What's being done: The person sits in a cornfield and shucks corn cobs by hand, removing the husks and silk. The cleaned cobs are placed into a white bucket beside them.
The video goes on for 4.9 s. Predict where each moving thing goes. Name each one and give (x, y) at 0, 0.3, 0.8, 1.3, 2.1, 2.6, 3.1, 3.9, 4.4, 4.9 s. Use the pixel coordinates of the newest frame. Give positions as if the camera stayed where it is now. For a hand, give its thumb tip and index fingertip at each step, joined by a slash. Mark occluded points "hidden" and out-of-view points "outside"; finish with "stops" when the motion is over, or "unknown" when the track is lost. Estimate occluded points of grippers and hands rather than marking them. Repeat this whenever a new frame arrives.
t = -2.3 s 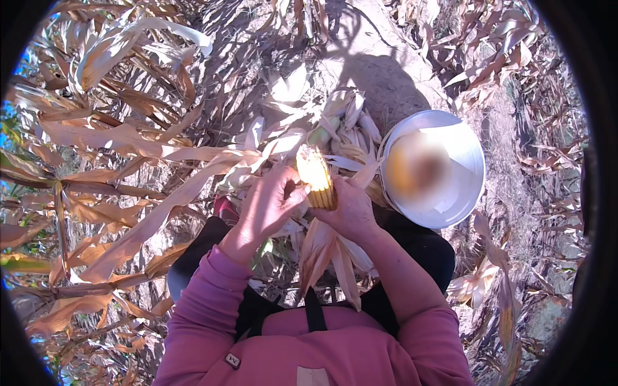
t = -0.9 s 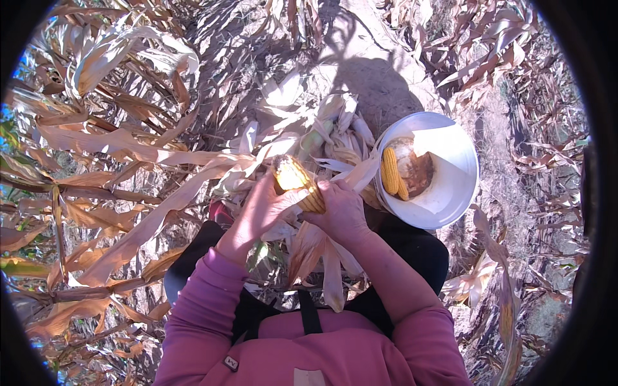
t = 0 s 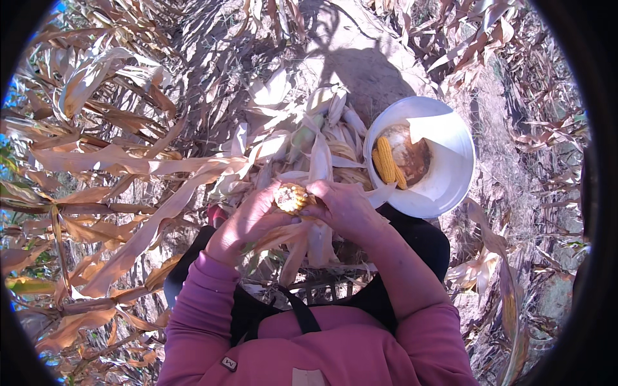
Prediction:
yellow corn cob: (293, 198) (291, 203) (293, 201) (295, 208) (294, 203) (292, 207) (290, 204) (259, 168) (201, 167) (276, 178)
bunch of dry corn husks: (311, 234) (309, 230) (322, 223) (317, 229) (330, 220) (323, 221) (324, 219) (289, 234) (260, 227) (303, 245)
left hand: (298, 219)/(306, 186) (298, 219)/(304, 185) (298, 224)/(302, 181) (294, 227)/(303, 192) (295, 230)/(298, 187) (298, 230)/(303, 192) (293, 232)/(296, 189) (242, 160)/(250, 146) (161, 155)/(180, 141) (291, 178)/(268, 150)
right hand: (305, 212)/(312, 191) (307, 208)/(307, 195) (314, 199)/(313, 191) (314, 213)/(313, 203) (324, 192)/(328, 183) (308, 217)/(309, 202) (315, 205)/(317, 195) (306, 207)/(310, 185) (317, 217)/(318, 203) (274, 220)/(284, 178)

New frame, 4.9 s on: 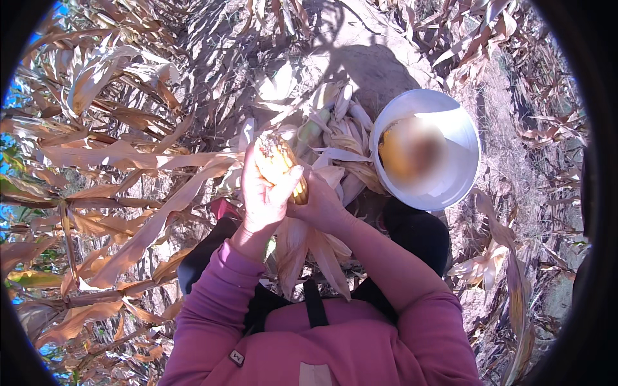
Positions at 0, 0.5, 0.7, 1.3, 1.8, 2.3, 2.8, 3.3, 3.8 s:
yellow corn cob: (282, 169) (258, 162) (260, 163) (247, 165) (253, 166) (276, 181) (305, 179) (317, 184) (325, 188)
bunch of dry corn husks: (309, 236) (287, 238) (287, 241) (284, 244) (406, 207) hidden hidden hidden hidden
left hand: (295, 168)/(273, 141) (247, 145)/(236, 126) (254, 146)/(243, 127) (202, 138)/(221, 134) (202, 138)/(225, 131) (238, 151)/(261, 132) (311, 179)/(295, 148) (317, 194)/(306, 155) (295, 188)/(303, 163)
right hand: (280, 211)/(290, 170) (272, 217)/(271, 184) (270, 217)/(267, 199) (277, 242)/(276, 230) (411, 191)/(423, 178) (449, 243)/(463, 220) (295, 222)/(301, 182) (307, 213)/(311, 173) (323, 211)/(326, 178)

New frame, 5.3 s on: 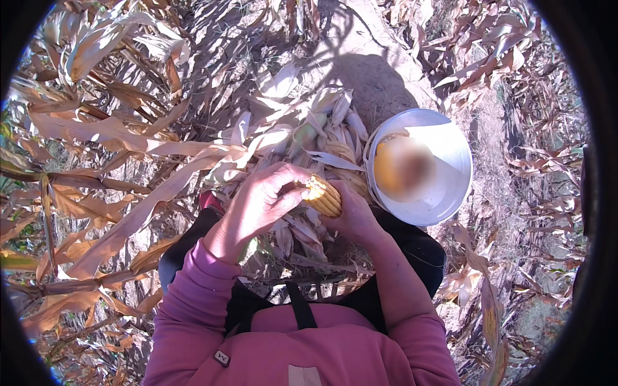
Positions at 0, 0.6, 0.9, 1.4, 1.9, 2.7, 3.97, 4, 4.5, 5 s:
yellow corn cob: (322, 195) (321, 195) (322, 195) (374, 169) (393, 166) (398, 162) stops
ear of corn with pale husk: hidden hidden hidden hidden hidden (318, 210) (272, 174) (272, 172) (272, 156) (289, 151)
left hand: (305, 192)/(308, 180) (296, 190)/(301, 179) (300, 187)/(306, 181) (284, 159)/(286, 158) (225, 148)/(238, 144) (211, 165)/(222, 160) (243, 127)/(258, 127) (239, 126)/(256, 126) (226, 132)/(244, 124) (253, 135)/(266, 124)
right hand: (323, 216)/(329, 186) (326, 216)/(332, 185) (327, 218)/(333, 189) (359, 184)/(366, 173) (394, 171)/(396, 164) (313, 221)/(320, 223) (306, 207)/(310, 169) (302, 217)/(307, 172) (313, 177)/(298, 170) (323, 166)/(296, 167)

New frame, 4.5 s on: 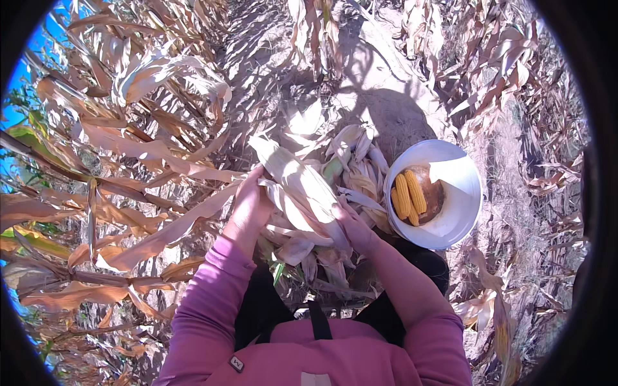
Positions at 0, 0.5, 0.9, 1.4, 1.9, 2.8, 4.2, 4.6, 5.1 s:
ear of corn with pale husk: (299, 188) (315, 184) (308, 192) (332, 199) (331, 197) (331, 198) (274, 199) (289, 194) (315, 183)
left hand: (260, 164)/(276, 158) (284, 167)/(294, 158) (307, 177)/(311, 166) (340, 215)/(342, 193) (339, 215)/(335, 189) (337, 207)/(339, 192) (257, 159)/(270, 155) (283, 172)/(305, 168) (246, 148)/(256, 146)
right hand: (334, 205)/(322, 199) (342, 195)/(320, 196) (335, 205)/(324, 202) (339, 183)/(339, 174) (348, 177)/(346, 172) (360, 168)/(353, 162) (327, 287)/(325, 284) (342, 221)/(332, 203) (318, 216)/(331, 195)

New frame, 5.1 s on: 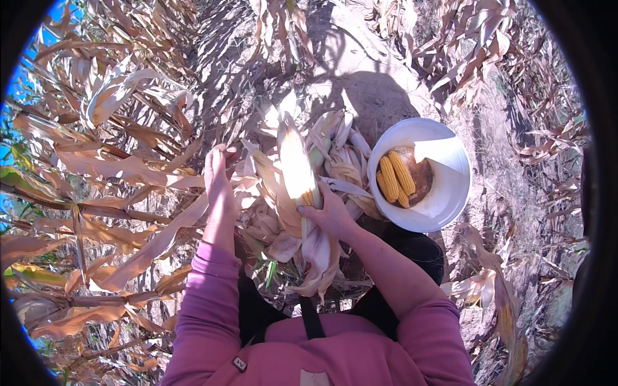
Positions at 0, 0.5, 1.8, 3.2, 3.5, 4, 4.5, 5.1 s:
ear of corn with pale husk: (298, 176) (284, 176) (311, 189) (293, 184) (293, 171) (293, 160) (267, 161) (299, 173)
left hand: (217, 151)/(227, 148) (288, 174)/(286, 155) (270, 172)/(283, 165) (250, 168)/(258, 164) (252, 166)/(261, 164) (301, 225)/(305, 228) (262, 167)/(254, 154) (304, 192)/(290, 165)
right hand: (300, 211)/(312, 188) (291, 214)/(302, 188) (339, 163)/(330, 157) (314, 185)/(312, 175) (296, 221)/(289, 199) (367, 148)/(353, 154) (346, 165)/(319, 172) (321, 185)/(327, 182)

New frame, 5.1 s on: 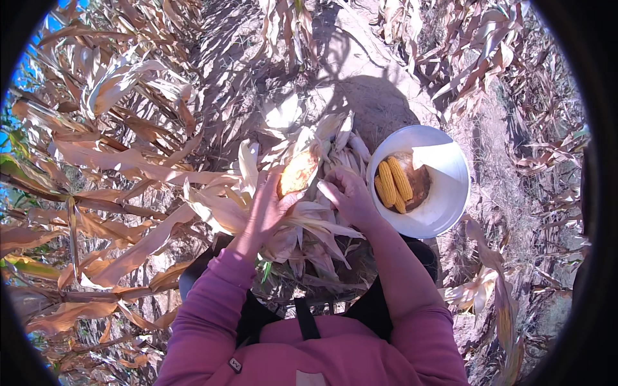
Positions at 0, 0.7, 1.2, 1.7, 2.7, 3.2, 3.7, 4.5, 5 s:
ear of corn with pale husk: (298, 174) (309, 185) (286, 173) (298, 178) (304, 181) (296, 180) (284, 180) (293, 189) (311, 198)
left hand: (303, 194)/(289, 166) (308, 205)/(296, 175) (292, 186)/(287, 171) (304, 196)/(292, 169) (301, 198)/(292, 175) (303, 196)/(293, 170) (278, 179)/(280, 167) (289, 189)/(294, 170) (301, 203)/(305, 183)
right hand: (321, 187)/(326, 184) (335, 169)/(330, 179) (360, 155)/(348, 167) (311, 188)/(321, 181) (316, 188)/(319, 191) (311, 212)/(309, 204) (308, 211)/(304, 209) (307, 198)/(317, 163) (320, 180)/(316, 176)

